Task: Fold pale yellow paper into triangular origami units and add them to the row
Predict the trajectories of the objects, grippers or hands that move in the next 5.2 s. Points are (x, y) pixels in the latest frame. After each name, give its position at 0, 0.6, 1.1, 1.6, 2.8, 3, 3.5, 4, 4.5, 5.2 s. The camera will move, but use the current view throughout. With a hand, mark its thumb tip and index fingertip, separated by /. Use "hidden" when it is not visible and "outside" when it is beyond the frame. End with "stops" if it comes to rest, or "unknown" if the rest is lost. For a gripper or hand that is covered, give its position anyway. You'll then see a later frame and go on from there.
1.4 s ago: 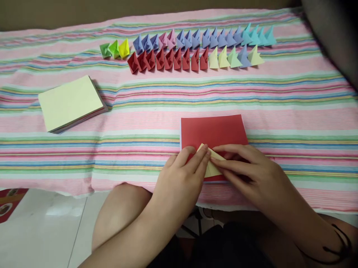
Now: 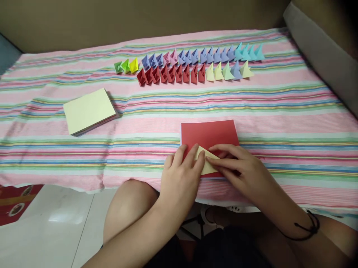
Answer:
folded pale yellow paper: (206, 162) (198, 164) (199, 164) (199, 165) (198, 163) (198, 163) (197, 163) (197, 163) (197, 164) (206, 164)
left hand: (198, 166)/(203, 153) (195, 151)/(200, 147) (196, 150)/(201, 146) (198, 151)/(200, 150) (196, 145)/(198, 142) (200, 144)/(199, 143) (200, 149)/(195, 144) (202, 153)/(196, 144) (200, 153)/(198, 145) (207, 164)/(207, 154)

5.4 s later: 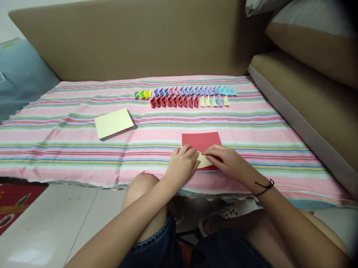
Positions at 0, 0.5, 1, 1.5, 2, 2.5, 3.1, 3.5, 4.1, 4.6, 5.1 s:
folded pale yellow paper: (202, 160) (203, 161) (203, 160) (204, 160) (204, 159) (201, 163) (192, 214) (200, 186) (220, 168) (217, 140) (204, 132)
left hand: (201, 161)/(201, 155) (200, 161)/(198, 159) (200, 161)/(198, 160) (200, 160)/(198, 158) (200, 158)/(200, 154) (206, 154)/(206, 156) (199, 199)/(206, 197) (176, 194)/(189, 187) (214, 193)/(206, 167) (208, 146)/(214, 144) (202, 116)/(198, 127)
right hand: (207, 157)/(200, 157) (206, 155)/(205, 161) (216, 160)/(217, 167) (230, 167)/(228, 174) (218, 159)/(218, 157) (211, 158)/(210, 156) (231, 220)/(223, 195) (239, 262)/(225, 267) (219, 199)/(223, 188) (226, 144)/(235, 126) (210, 131)/(211, 122)

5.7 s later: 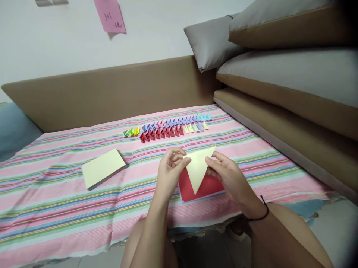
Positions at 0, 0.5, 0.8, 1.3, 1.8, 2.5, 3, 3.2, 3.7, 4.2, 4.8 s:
folded pale yellow paper: (197, 166) (198, 170) (193, 173) (191, 175) (191, 176) (194, 167) (200, 168) stops
left hand: (192, 158)/(186, 155) (193, 169)/(190, 156) (191, 165)/(189, 157) (195, 166)/(192, 164) (195, 168)/(193, 166) (191, 159)/(190, 157) (207, 178)/(204, 160) (206, 176)/(204, 160) (203, 171)/(203, 158) (207, 173)/(202, 158) (206, 168)/(201, 158)
right hand: (205, 158)/(201, 156) (209, 158)/(207, 164) (202, 168)/(202, 157) (201, 169)/(200, 166) (199, 174)/(197, 171) (202, 166)/(199, 158) (206, 162)/(202, 153) (207, 161)/(203, 153) (206, 162)/(203, 153) (204, 163)/(199, 153) (209, 159)/(200, 151)

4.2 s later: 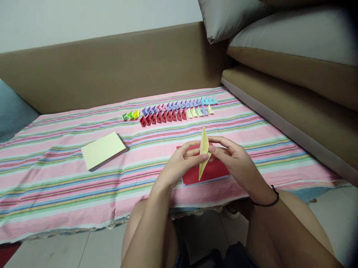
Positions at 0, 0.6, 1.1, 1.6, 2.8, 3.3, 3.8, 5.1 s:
folded pale yellow paper: (204, 152) (206, 151) (200, 150) (204, 149) (215, 145) (219, 148) (206, 151) (198, 162)
left hand: (211, 157)/(205, 142) (210, 152)/(205, 142) (190, 142)/(188, 141) (194, 142)/(194, 140) (210, 157)/(207, 132) (211, 158)/(209, 136) (197, 153)/(202, 136) (196, 148)/(194, 147)
right hand: (208, 147)/(203, 136) (213, 143)/(204, 135) (207, 150)/(201, 147) (211, 148)/(208, 150) (210, 151)/(213, 148) (214, 148)/(209, 142) (212, 151)/(208, 137) (205, 151)/(201, 149)

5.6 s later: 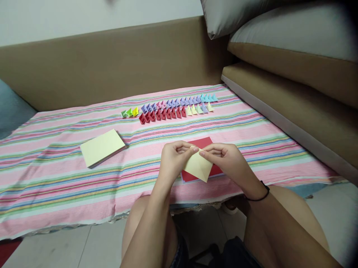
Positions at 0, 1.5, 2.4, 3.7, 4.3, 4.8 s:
folded pale yellow paper: (199, 165) (204, 162) (216, 151) (210, 151) (193, 146) (200, 138)
left hand: (202, 148)/(198, 150) (197, 152)/(197, 155) (182, 149)/(183, 150) (190, 141)/(189, 144) (196, 144)/(186, 137) (200, 150)/(195, 146)
right hand: (200, 154)/(199, 154) (207, 145)/(205, 148) (222, 137)/(221, 138) (218, 137)/(217, 138) (199, 156)/(199, 161) (203, 147)/(203, 155)

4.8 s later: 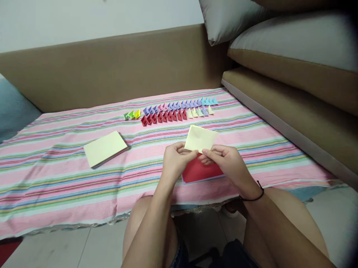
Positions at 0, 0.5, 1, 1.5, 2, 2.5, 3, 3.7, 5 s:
folded pale yellow paper: (200, 140) (200, 140) (201, 142) (196, 153) (203, 148) (199, 152) stops
left hand: (200, 152)/(196, 148) (202, 153)/(198, 148) (186, 145)/(182, 140) (192, 149)/(186, 146) (199, 158)/(191, 149) (192, 147)/(191, 145) (196, 162)/(194, 141) (201, 168)/(200, 142) (199, 163)/(200, 144)
right hand: (203, 149)/(203, 156) (202, 151)/(202, 158) (204, 151)/(206, 160) (204, 158)/(208, 167) (214, 140)/(209, 143) (205, 166)/(199, 145) (213, 160)/(205, 144) stops

